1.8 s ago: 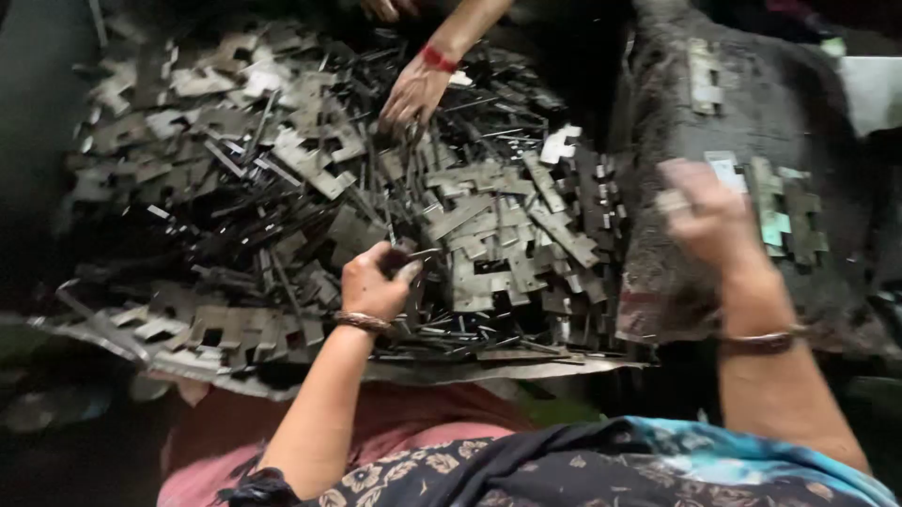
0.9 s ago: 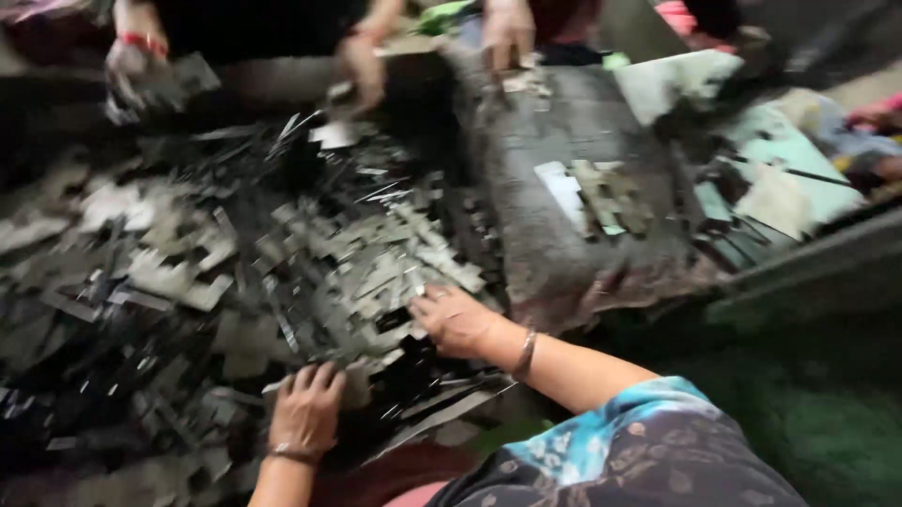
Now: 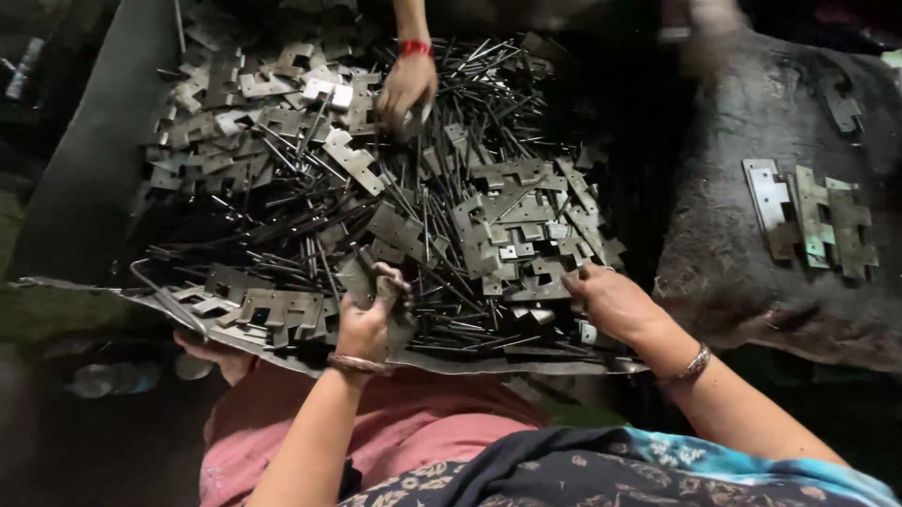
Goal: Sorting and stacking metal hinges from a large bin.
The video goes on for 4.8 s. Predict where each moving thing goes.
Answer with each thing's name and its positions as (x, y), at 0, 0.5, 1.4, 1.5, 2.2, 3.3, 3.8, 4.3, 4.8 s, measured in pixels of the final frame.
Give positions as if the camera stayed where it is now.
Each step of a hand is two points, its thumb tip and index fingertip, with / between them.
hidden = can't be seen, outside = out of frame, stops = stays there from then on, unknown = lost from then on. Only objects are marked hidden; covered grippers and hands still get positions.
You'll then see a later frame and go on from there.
steel hinge leaf: (374, 292) (498, 335) (766, 236) (756, 240) hidden hidden hidden hidden hidden
steel hinge leaf: (582, 289) (519, 335) (783, 236) (775, 236) hidden hidden hidden hidden hidden
steel hinge leaf: hidden hidden (554, 290) (539, 289) (405, 298) (415, 318) (469, 314) (756, 189) (734, 233)
steel hinge leaf: hidden hidden hidden hidden (519, 295) (525, 276) (486, 310) (774, 191) (750, 231)
left hand: (390, 284)/(393, 275) (494, 326)/(515, 322) (516, 300)/(510, 287) (519, 301)/(515, 293) (451, 292)/(456, 274) (450, 329)/(453, 277) (493, 299)/(468, 275) (445, 293)/(449, 271) (416, 243)/(414, 223)
right hand: (583, 299)/(561, 282) (538, 336)/(525, 314) (760, 263)/(769, 220) (665, 250)/(663, 209) (585, 291)/(567, 277) (532, 293)/(520, 258) (540, 313)/(527, 271) (727, 232)/(729, 196) (594, 280)/(584, 250)

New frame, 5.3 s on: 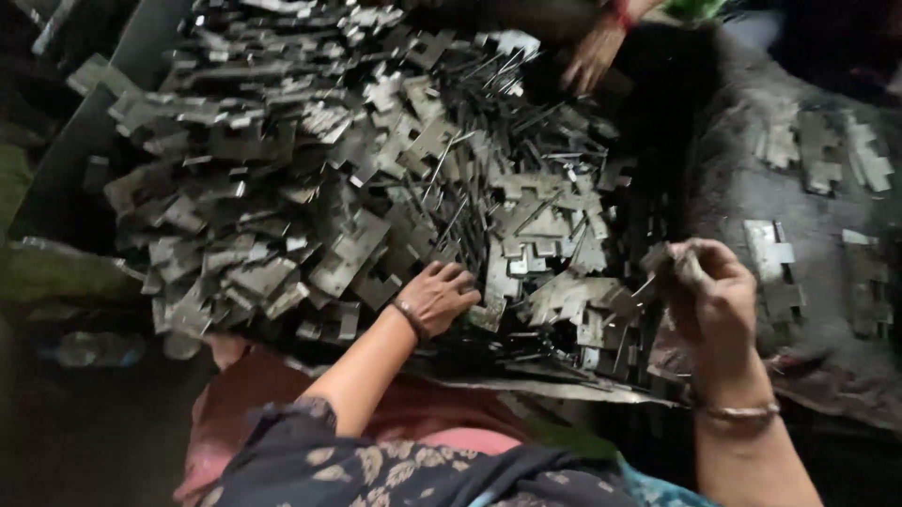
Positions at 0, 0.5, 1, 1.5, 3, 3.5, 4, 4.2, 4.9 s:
steel hinge leaf: (462, 303) (459, 296) (483, 320) (818, 272) (779, 268) (779, 268) (779, 268) (779, 268) hidden
steel hinge leaf: (651, 282) (531, 258) (495, 321) (853, 279) (795, 268) (795, 268) (795, 268) (795, 268) hidden
steel hinge leaf: hidden hidden hidden (378, 242) (437, 307) (430, 297) (774, 223) (897, 219) hidden
steel hinge leaf: hidden hidden hidden hidden (567, 322) (529, 271) (789, 228) outside hidden
steel hinge leaf: hidden hidden hidden hidden hidden hidden (390, 224) (390, 224) (353, 260)
left hand: (455, 305)/(472, 299) (466, 283)/(487, 272) (483, 291)/(490, 282) (381, 262)/(378, 211) (435, 316)/(442, 308) (434, 269)/(449, 256) (413, 276)/(367, 225) (413, 285)/(379, 237) (343, 244)/(387, 223)
right hand: (675, 259)/(671, 251) (543, 284)/(521, 235) (490, 350)/(482, 302) (818, 291)/(835, 252) (583, 335)/(572, 309) (539, 294)/(543, 246) (788, 278)/(773, 236) (887, 260)/outside (561, 255)/(535, 219)

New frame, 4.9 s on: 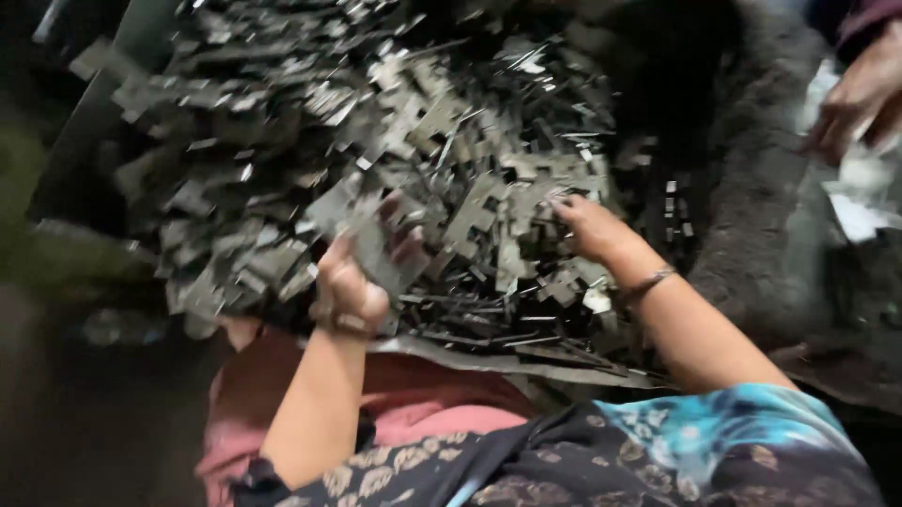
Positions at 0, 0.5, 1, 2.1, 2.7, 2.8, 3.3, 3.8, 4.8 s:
steel hinge leaf: (359, 237) (460, 282) (404, 296) (859, 210) hidden hidden hidden hidden hidden
steel hinge leaf: (543, 207) (544, 196) (589, 284) (873, 216) hidden hidden hidden hidden hidden
steel hinge leaf: hidden hidden hidden (394, 202) (371, 234) (365, 249) (456, 307) (451, 316) (501, 257)
steel hinge leaf: hidden hidden hidden hidden (549, 207) (549, 207) (526, 227) (592, 230) (516, 268)
left hand: (350, 220)/(395, 200) (462, 287)/(460, 285) (421, 290)/(429, 265) (397, 240)/(389, 209) (388, 254)/(389, 225) (386, 250)/(384, 222) (467, 307)/(470, 298) (463, 317)/(468, 307) (486, 277)/(500, 268)
right hand: (571, 238)/(546, 201) (583, 234)/(560, 202) (612, 278)/(594, 250) (839, 261)/(873, 212) (582, 248)/(557, 224) (583, 251)/(556, 220) (564, 242)/(528, 216) (604, 241)/(590, 212) (536, 274)/(510, 263)

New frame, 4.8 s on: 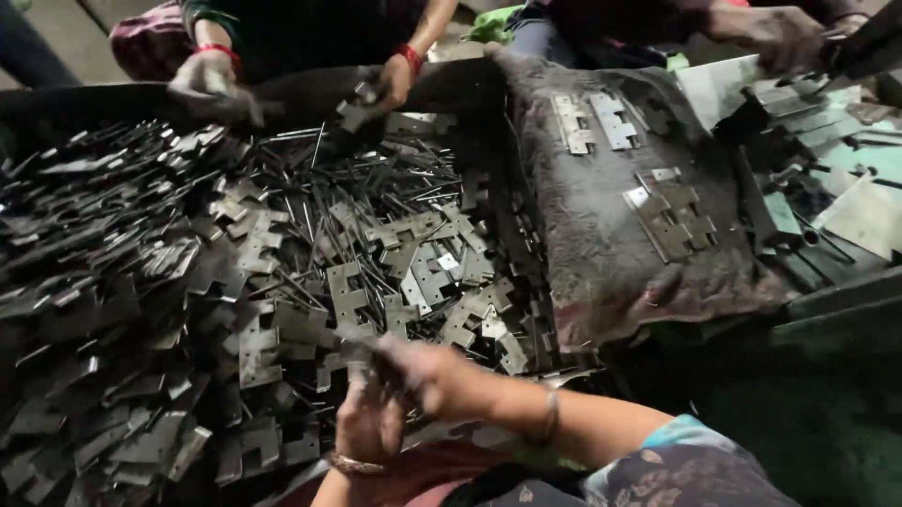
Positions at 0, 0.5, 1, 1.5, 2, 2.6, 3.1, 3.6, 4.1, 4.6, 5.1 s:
steel hinge leaf: (364, 356) (563, 208) (574, 237) (574, 237) (574, 237) hidden hidden hidden hidden hidden hidden
steel hinge leaf: (381, 359) (574, 205) (583, 231) (583, 231) (583, 231) hidden hidden hidden hidden hidden hidden
steel hinge leaf: hidden hidden (162, 398) (274, 359) (301, 379) (383, 328) (571, 233) (574, 238) (574, 238) (574, 238) hidden
steel hinge leaf: hidden hidden (392, 302) (382, 298) (441, 313) (402, 326) (577, 230) (584, 231) (584, 231) (584, 231) hidden
steel hinge leaf: hidden hidden hidden hidden hidden hidden (314, 345) (229, 400) (329, 356) (332, 409) (527, 216)
steel hinge leaf: hidden hidden hidden hidden hidden hidden hidden (406, 274) (418, 284) (372, 336) (540, 214)
left hand: (365, 377)/(375, 361) (361, 358)/(364, 343) (242, 375)/(231, 354) (320, 375)/(309, 351) (331, 390)/(321, 354) (377, 330)/(397, 331) (350, 363)/(314, 304) (283, 385)/(268, 366) (326, 369)/(322, 342) (324, 395)/(323, 364) (324, 381)/(333, 337)
right hand: (395, 359)/(374, 357) (558, 242)/(549, 206) (420, 311)/(404, 272) (426, 302)/(404, 301) (464, 269)/(440, 252) (426, 349)/(403, 311) (568, 255)/(554, 213) (400, 305)/(417, 283) (423, 308)/(422, 261) (378, 351)/(365, 325) (543, 249)/(538, 209)

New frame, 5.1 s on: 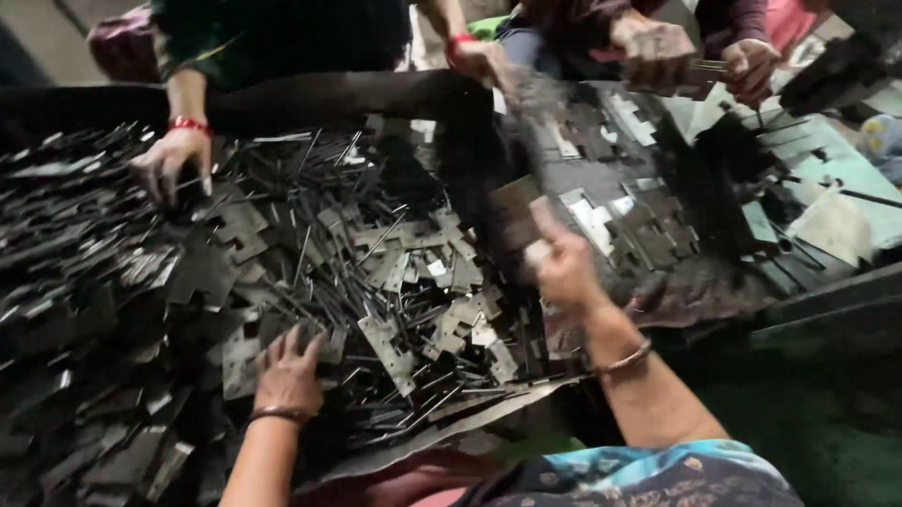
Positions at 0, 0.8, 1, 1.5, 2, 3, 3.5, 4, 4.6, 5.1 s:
steel hinge leaf: (282, 345) (112, 391) (238, 320) (341, 367) (276, 412) (556, 224) (556, 224) (556, 224) hidden hidden
steel hinge leaf: hidden (366, 338) (364, 345) (406, 309) (374, 359) (566, 218) (566, 218) (566, 218) hidden hidden
steel hinge leaf: hidden hidden hidden hidden hidden (209, 341) (207, 380) (367, 387) (352, 353) (592, 185)
steel hinge leaf: hidden hidden hidden hidden hidden hidden (450, 267) (475, 268) (367, 350) (601, 184)
left hand: (316, 378)/(324, 334) (192, 406)/(125, 334) (273, 349)/(267, 317) (339, 367)/(348, 349) (303, 386)/(306, 372) (260, 369)/(220, 350) (242, 385)/(233, 347) (360, 385)/(370, 369) (366, 363)/(365, 345) (254, 466)/(244, 439)
right hand: (531, 246)/(526, 207) (378, 360)/(383, 315) (374, 377)/(378, 326) (431, 314)/(418, 300) (398, 375)/(368, 376) (483, 267)/(484, 240) (460, 290)/(460, 283) (507, 271)/(496, 257) (401, 381)/(370, 349) (603, 193)/(602, 164)

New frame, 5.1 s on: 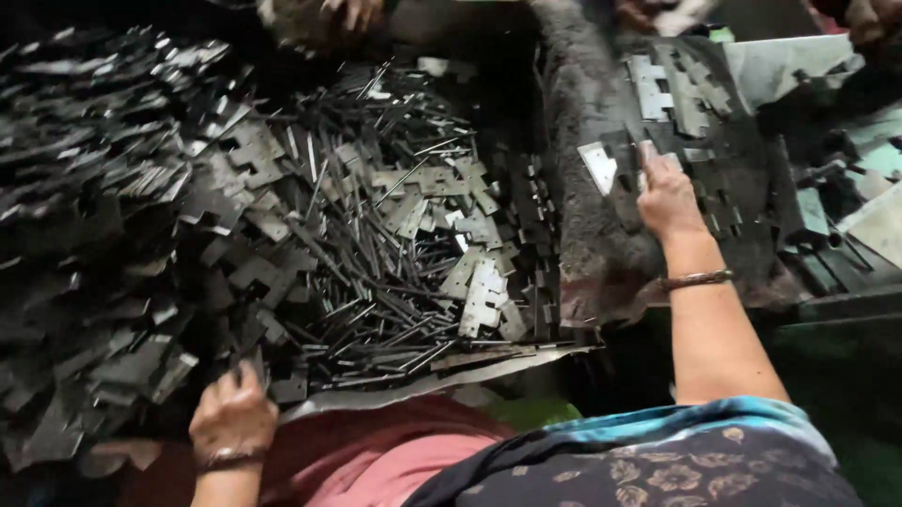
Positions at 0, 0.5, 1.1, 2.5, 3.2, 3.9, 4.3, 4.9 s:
steel hinge leaf: (251, 369) (120, 357) (394, 328) (511, 264) (414, 315) (549, 243) (724, 170) hidden
steel hinge leaf: hidden (451, 276) (495, 256) (524, 262) (433, 306) (563, 244) (732, 170) hidden
left hand: (254, 398)/(245, 371) (76, 331)/(81, 293) (388, 342)/(392, 319) (339, 373)/(327, 331) (433, 341)/(433, 312) (253, 431)/(269, 388) (298, 386)/(312, 360) (231, 399)/(224, 311)
right hand: (648, 168)/(654, 136) (477, 320)/(442, 307) (494, 247)/(486, 242) (538, 265)/(521, 232) (443, 322)/(430, 279) (588, 253)/(554, 223) (724, 195)/(750, 152) (472, 292)/(433, 264)

